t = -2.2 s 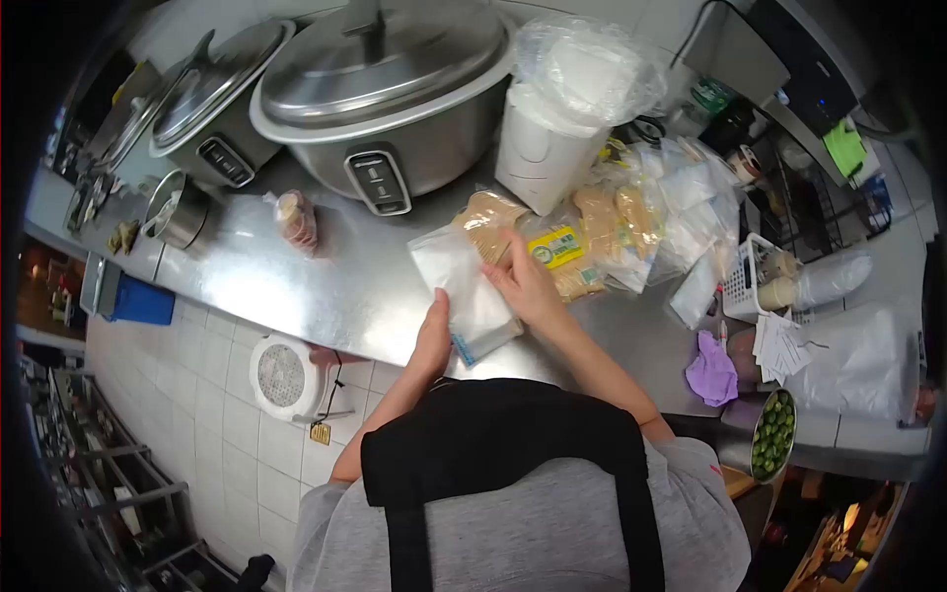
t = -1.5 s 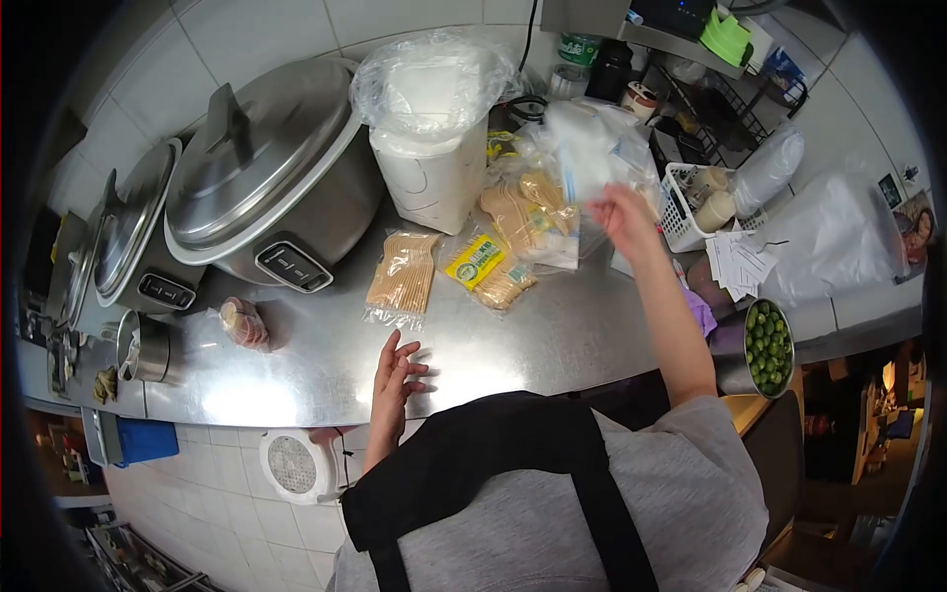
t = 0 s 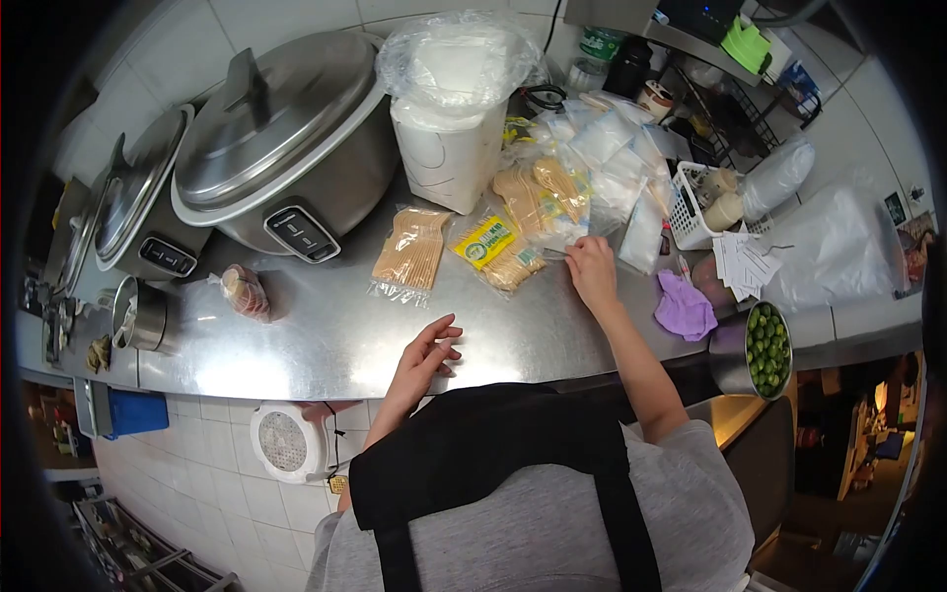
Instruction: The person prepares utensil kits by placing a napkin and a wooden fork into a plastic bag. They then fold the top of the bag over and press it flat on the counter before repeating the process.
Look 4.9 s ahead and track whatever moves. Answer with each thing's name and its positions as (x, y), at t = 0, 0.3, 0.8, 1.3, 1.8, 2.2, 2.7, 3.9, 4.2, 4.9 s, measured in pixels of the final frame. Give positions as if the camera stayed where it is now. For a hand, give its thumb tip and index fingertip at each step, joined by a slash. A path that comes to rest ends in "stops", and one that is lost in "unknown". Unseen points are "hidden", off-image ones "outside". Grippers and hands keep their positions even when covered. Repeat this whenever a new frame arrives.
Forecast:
clear plastic bag with blue print: hidden (558, 234) (572, 236) (571, 234) (657, 259) (520, 265) (423, 328) (372, 327) (309, 301) (351, 322)
left hand: (448, 342)/(452, 318) (436, 338)/(441, 313) (456, 339)/(463, 319) (572, 293)/(586, 261) (567, 281)/(572, 244) (486, 287)/(491, 280) (388, 325)/(387, 322) (331, 308)/(330, 296) (321, 367)/(330, 351) (389, 369)/(391, 334)
right hand: (569, 259)/(571, 252) (562, 243)/(564, 239) (605, 244)/(609, 241) (584, 238)/(585, 238) (735, 263)/(731, 260) (581, 250)/(572, 249) (439, 313)/(432, 312) (390, 306)/(390, 292) (386, 286)/(374, 267) (405, 237)/(405, 220)

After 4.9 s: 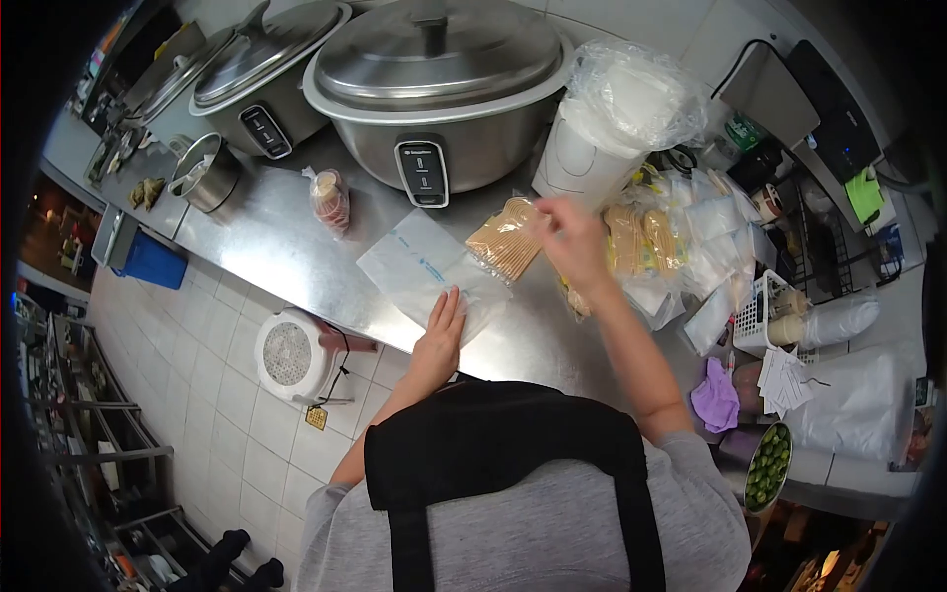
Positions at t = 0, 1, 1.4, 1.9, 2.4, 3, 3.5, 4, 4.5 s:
clear plastic bag with blue print: (432, 275) (432, 279) (431, 279) (430, 277) (434, 276) (447, 282) (466, 297) (464, 298) (470, 304)
white paper napkin: hidden hidden hidden (684, 46) (548, 272) (495, 347) (447, 294) (437, 292) (436, 289)
left hand: (447, 335)/(465, 304) (451, 337)/(455, 314) (450, 336)/(454, 314) (444, 331)/(445, 308) (484, 347)/(490, 332) (470, 329)/(493, 299) (510, 370)/(542, 331) (501, 382)/(529, 351) (423, 303)/(433, 295)
right hand: (533, 224)/(539, 208) (647, 95)/(640, 84) (645, 98)/(640, 92) (698, 72)/(703, 67) (572, 283)/(562, 267) (504, 339)/(491, 319) (470, 299)/(457, 278) (449, 308)/(446, 288) (442, 317)/(433, 293)

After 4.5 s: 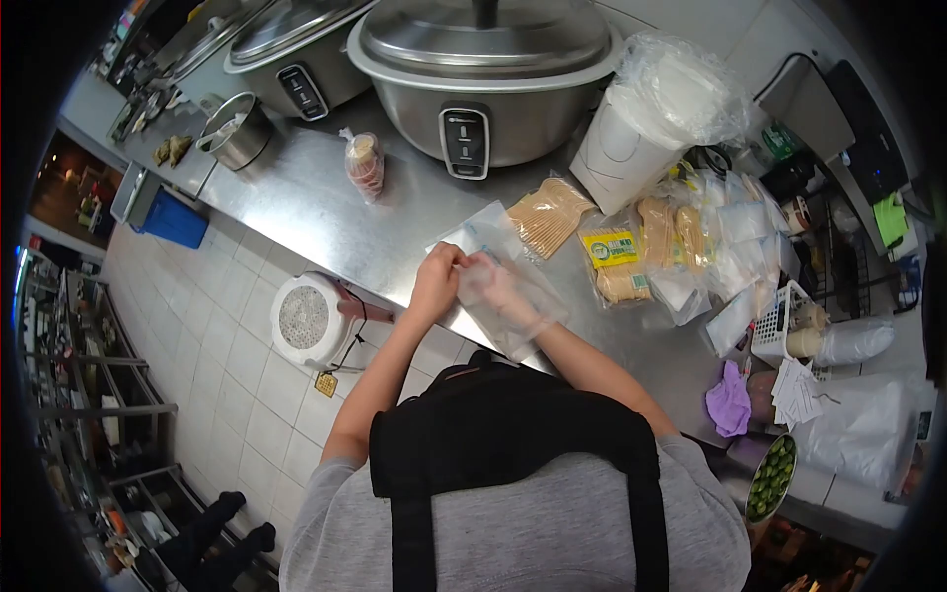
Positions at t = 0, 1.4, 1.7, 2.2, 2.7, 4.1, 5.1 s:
white paper napkin: (468, 259) (449, 258) (449, 256) (458, 265) stops
wooden spoon: hidden hidden hidden (683, 276) (532, 290) (541, 291) (612, 292)
wooden fork: hidden hidden hidden hidden hidden (561, 301) (614, 295)
left hand: (453, 272)/(464, 265) (481, 271)/(494, 258) (496, 277)/(508, 266) (536, 294)/(548, 287) (537, 244)/(557, 247) (548, 243)/(567, 244) (552, 320)/(570, 293)
right hand: (471, 288)/(464, 263) (694, 248)/(697, 246) (676, 266)/(677, 268) (697, 309)/(696, 315) (710, 275)/(708, 275) (565, 330)/(563, 338) (631, 331)/(618, 329)

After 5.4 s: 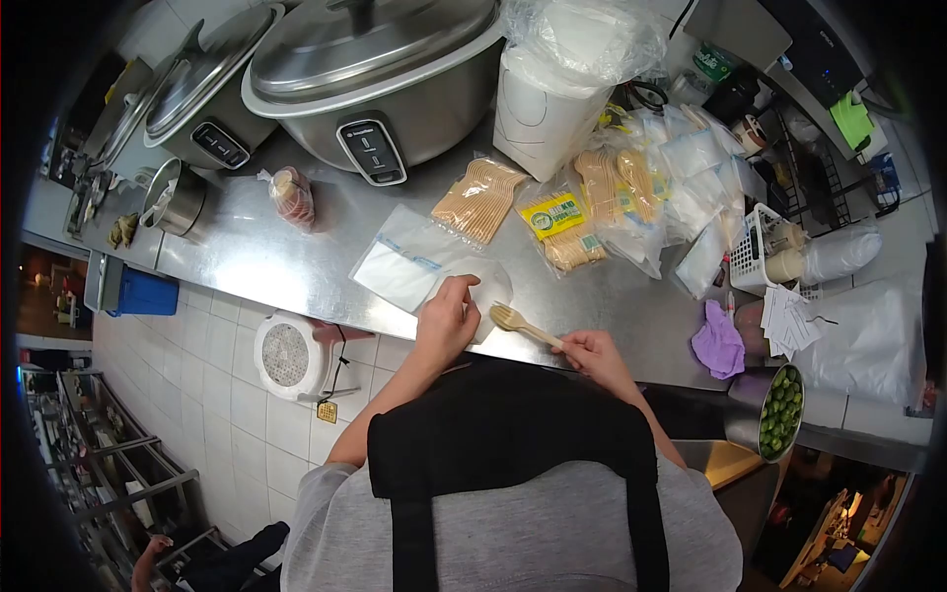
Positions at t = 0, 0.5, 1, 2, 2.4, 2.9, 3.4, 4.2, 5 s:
clear plastic bag with blue print: (426, 269) (441, 286) (442, 278) (434, 263) (469, 209) (481, 213) (453, 215) (457, 298) (457, 283)
white paper napkin: (395, 275) (382, 273) (411, 281) (397, 272) (430, 222) (427, 244) (428, 277) (429, 309) (423, 290)
wooden spoon: (527, 329) (477, 281) (459, 269) (419, 270) hidden hidden hidden hidden hidden
wooden fork: (530, 329) (480, 282) (462, 271) (423, 271) hidden hidden hidden hidden hidden
left hand: (473, 308)/(479, 285) (446, 237)/(456, 224) (472, 238)/(473, 237) (443, 219)/(439, 220) (432, 184)/(428, 189) (433, 192)/(430, 196) (381, 237)/(379, 231) (389, 319)/(390, 322) (441, 311)/(443, 279)
right hand: (563, 344)/(555, 352) (497, 296)/(497, 305) (492, 280)/(489, 290) (451, 270)/(454, 266) (555, 192)/(556, 192) (565, 146)/(571, 132) (511, 180)/(514, 171) (521, 271)/(526, 278) (525, 256)/(529, 259)

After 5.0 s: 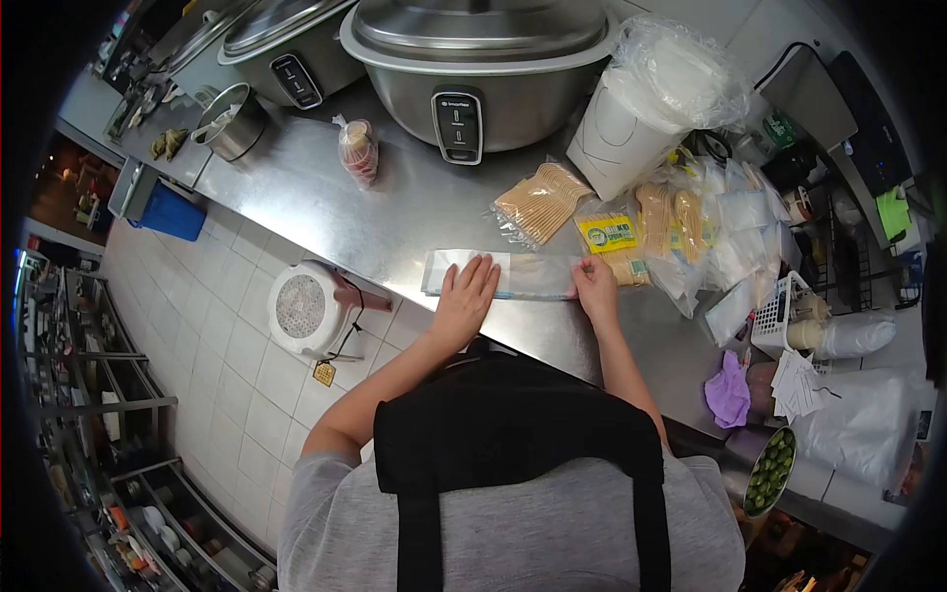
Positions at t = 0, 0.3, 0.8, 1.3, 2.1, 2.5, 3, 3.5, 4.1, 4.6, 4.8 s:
clear plastic bag with blue print: (503, 275) (506, 266) (504, 262) (485, 286) (446, 265) (444, 237) (442, 222) (461, 261) (459, 272) (485, 264) (510, 271)
white paper napkin: (468, 274) (467, 260) (456, 292) (445, 324) (432, 312) (435, 283) (447, 260) (458, 240) (455, 267) (481, 244) (509, 251)
wooden spoon: hidden hidden hidden (474, 321) (454, 299) (456, 274) hidden hidden hidden hidden hidden
wooden fork: hidden hidden hidden (478, 319) (458, 295) (460, 270) hidden hidden hidden hidden hidden
left hand: (484, 297)/(495, 267) (482, 285)/(496, 253) (486, 274)/(498, 256) (451, 300)/(452, 302) (424, 285)/(439, 288) (423, 264)/(442, 264) (438, 239)/(439, 218) (449, 312)/(458, 300) (421, 266)/(440, 289) (480, 267)/(490, 268) (504, 269)/(514, 271)
right hand: (574, 266)/(577, 270) (567, 265)/(577, 242) (527, 258)/(529, 257) (553, 228)/(547, 195) (461, 261)/(446, 261) (450, 217)/(448, 212) (467, 222)/(463, 211) (493, 300)/(481, 292) (488, 267)/(490, 278) (505, 277)/(512, 279) (529, 274)/(533, 281)

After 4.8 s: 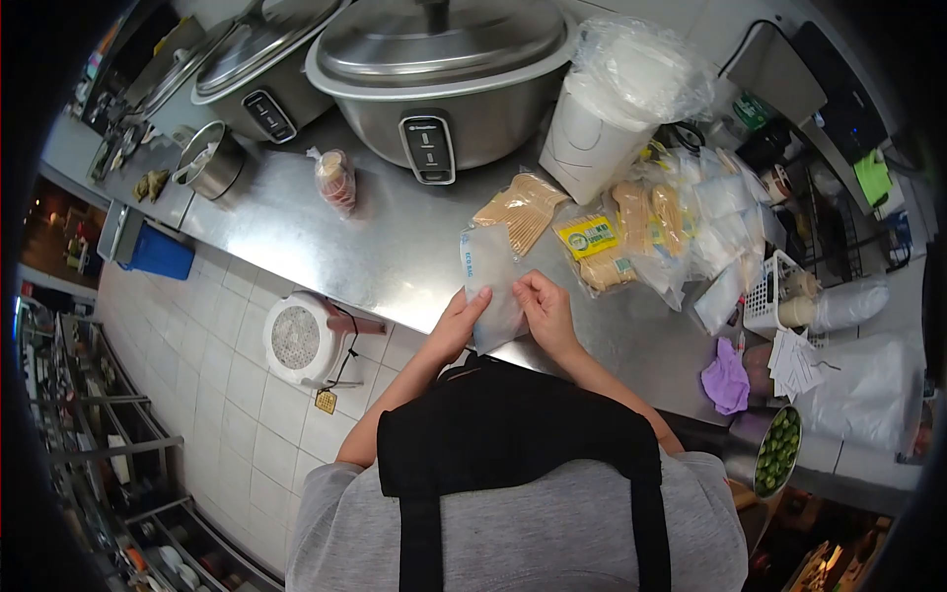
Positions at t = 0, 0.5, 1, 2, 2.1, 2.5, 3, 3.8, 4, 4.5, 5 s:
clear plastic bag with blue print: (493, 286) (531, 293) (507, 278) (511, 278) (510, 278) (512, 268) (498, 278) (490, 272) (484, 299) (512, 261) (546, 303)
white paper napkin: (490, 266) (531, 269) (506, 256) (509, 255) (509, 255) (509, 246) (492, 254) (486, 249) (475, 279) (507, 242) (539, 287)
left hand: (486, 285)/(497, 285) (510, 282)/(523, 303) (489, 266)/(498, 282) (491, 267)/(505, 283) (494, 264)/(506, 282) (495, 258)/(508, 277) (477, 268)/(497, 286) (472, 263)/(489, 267) (489, 271)/(484, 259) (524, 312)/(525, 327) (497, 288)/(502, 278)
right hand: (511, 287)/(516, 293) (544, 277)/(548, 284) (847, 179)/(845, 178) (887, 183)/(882, 182) (885, 186)/(886, 195) (744, 209)/(746, 183) (509, 263)/(509, 217) (502, 289)/(500, 290) (507, 309)/(509, 311) (549, 295)/(545, 317) (582, 323)/(590, 345)

